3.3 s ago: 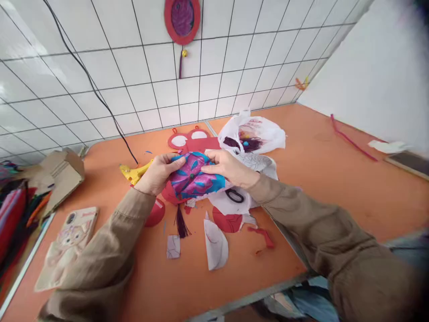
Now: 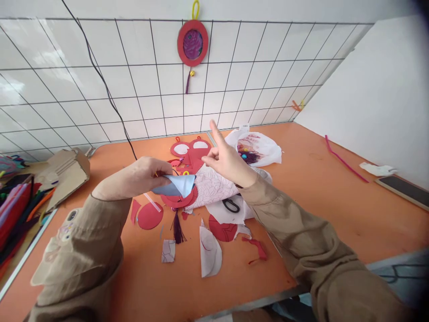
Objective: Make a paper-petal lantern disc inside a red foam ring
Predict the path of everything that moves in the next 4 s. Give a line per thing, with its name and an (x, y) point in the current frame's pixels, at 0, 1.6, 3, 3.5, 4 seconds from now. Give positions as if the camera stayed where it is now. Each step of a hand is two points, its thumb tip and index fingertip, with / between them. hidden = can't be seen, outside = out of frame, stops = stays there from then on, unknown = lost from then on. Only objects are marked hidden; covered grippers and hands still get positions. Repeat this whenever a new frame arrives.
blue and magenta patterned fabric piece: (177, 185) (199, 180) (190, 171) (193, 172) (196, 184)
left hand: (164, 180)/(163, 184) (193, 163)/(196, 177) (188, 174)/(185, 164) (188, 175)/(188, 171) (197, 176)/(195, 181)
right hand: (201, 159)/(206, 125) (201, 159)/(210, 166) (196, 170)/(192, 161) (201, 164)/(199, 166) (195, 169)/(195, 169)

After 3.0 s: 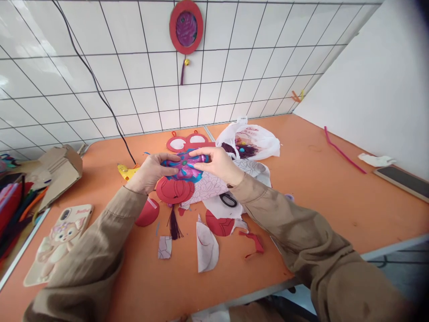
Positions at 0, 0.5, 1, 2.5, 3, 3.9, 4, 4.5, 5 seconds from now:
blue and magenta patterned fabric piece: (186, 166) (189, 168) (191, 180) (192, 176) (188, 165) (190, 164) (190, 163) (190, 160) (190, 171)
left hand: (183, 170)/(181, 160) (183, 171)/(184, 166) (192, 172)/(191, 177) (194, 171)/(189, 176) (188, 160)/(184, 167) (187, 165)/(181, 168) (186, 164)/(179, 167) (183, 163)/(181, 159) (180, 161)/(179, 161)
right hand: (192, 165)/(187, 156) (196, 160)/(194, 162) (190, 164)/(190, 164) (190, 166)/(192, 165) (191, 159)/(191, 159) (192, 161)/(195, 161) (193, 161)/(196, 160) (197, 159)/(197, 157) (203, 165)/(199, 162)

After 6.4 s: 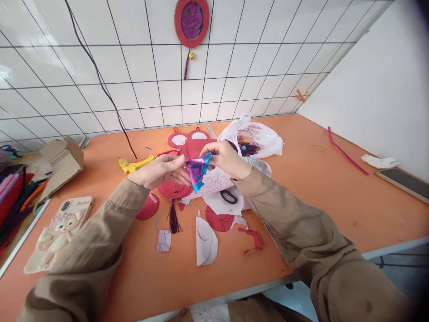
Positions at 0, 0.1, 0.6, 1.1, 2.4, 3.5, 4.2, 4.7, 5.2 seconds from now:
blue and magenta patterned fabric piece: (197, 170) (199, 166) (195, 164) (193, 164) (193, 157) (192, 171) (197, 164) (193, 157) (190, 156)
left hand: (188, 158)/(193, 173) (195, 170)/(197, 169) (191, 165)/(187, 165) (193, 164)/(186, 166) (185, 159)/(181, 155) (183, 161)/(184, 160) (185, 165)/(190, 156) (187, 162)/(193, 156) (182, 157)/(190, 152)
right hand: (203, 161)/(201, 161) (204, 161)/(204, 160) (196, 159)/(200, 162) (192, 165)/(199, 163) (203, 159)/(201, 152) (205, 163)/(199, 164) (197, 178)/(185, 156) (201, 157)/(192, 157) (197, 159)/(191, 163)

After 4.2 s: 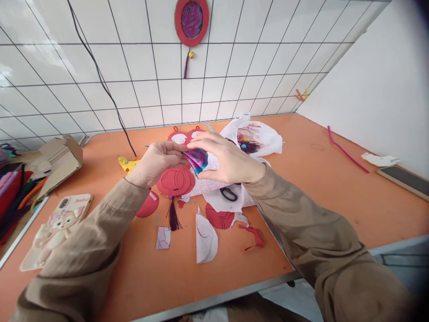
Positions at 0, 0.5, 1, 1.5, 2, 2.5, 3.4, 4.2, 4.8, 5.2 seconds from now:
blue and magenta patterned fabric piece: (197, 160) (193, 153) (190, 152) (190, 149) (193, 147) (199, 148) (198, 152) (194, 151) (194, 152) (189, 148)
left hand: (185, 160)/(190, 152) (186, 157)/(193, 151) (182, 153)/(190, 148) (186, 152)/(185, 150) (186, 148)/(181, 146) (194, 152)/(188, 148) (181, 143)/(181, 146) (189, 154)/(186, 162) (194, 154)/(189, 158) (188, 153)/(183, 157)
right hand: (196, 174)/(185, 151) (201, 154)/(192, 153) (197, 155)/(191, 160) (190, 164)/(186, 165) (201, 134)/(195, 151) (190, 157)/(194, 155) (189, 160)/(191, 161) (188, 163)/(194, 163) (191, 165)/(196, 164) (196, 146)/(195, 146)

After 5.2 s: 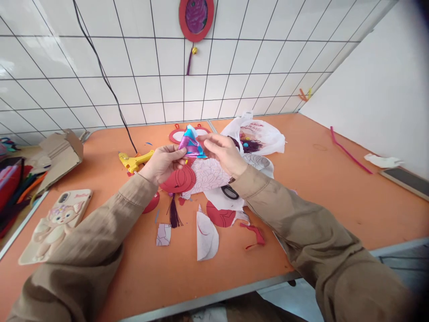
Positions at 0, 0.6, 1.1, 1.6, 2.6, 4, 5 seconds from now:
blue and magenta patterned fabric piece: (191, 145) (197, 148) (201, 146) (202, 146) (199, 147) (200, 150) (203, 154)
left hand: (189, 150)/(185, 153) (195, 153)/(192, 156) (195, 159)/(196, 161) (197, 159)/(198, 162) (196, 162)/(195, 165) stops
right hand: (199, 142)/(197, 142) (194, 154)/(195, 157) (197, 151)/(197, 153) (199, 151)/(204, 155) (195, 156)/(197, 156) (195, 159)/(191, 140) (198, 167)/(188, 134)

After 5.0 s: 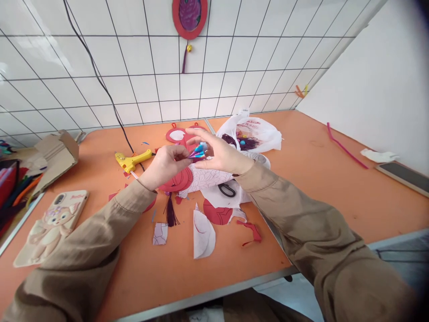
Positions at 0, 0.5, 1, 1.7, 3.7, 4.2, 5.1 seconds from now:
blue and magenta patterned fabric piece: (198, 152) (199, 158) (191, 184) (195, 190) (195, 136) (201, 169) (194, 156)
black-handled scissors: (225, 189) (225, 189) (225, 189) (225, 189) hidden (237, 188) (243, 187)
left hand: (192, 161)/(189, 165) (173, 147)/(183, 165) (188, 185)/(182, 199) (192, 190)/(185, 199) (198, 143)/(188, 157) (202, 171)/(198, 173) (194, 160)/(192, 160)
right hand: (194, 165)/(182, 133) (197, 160)/(183, 143) (197, 179)/(186, 164) (189, 196)/(181, 179) unknown

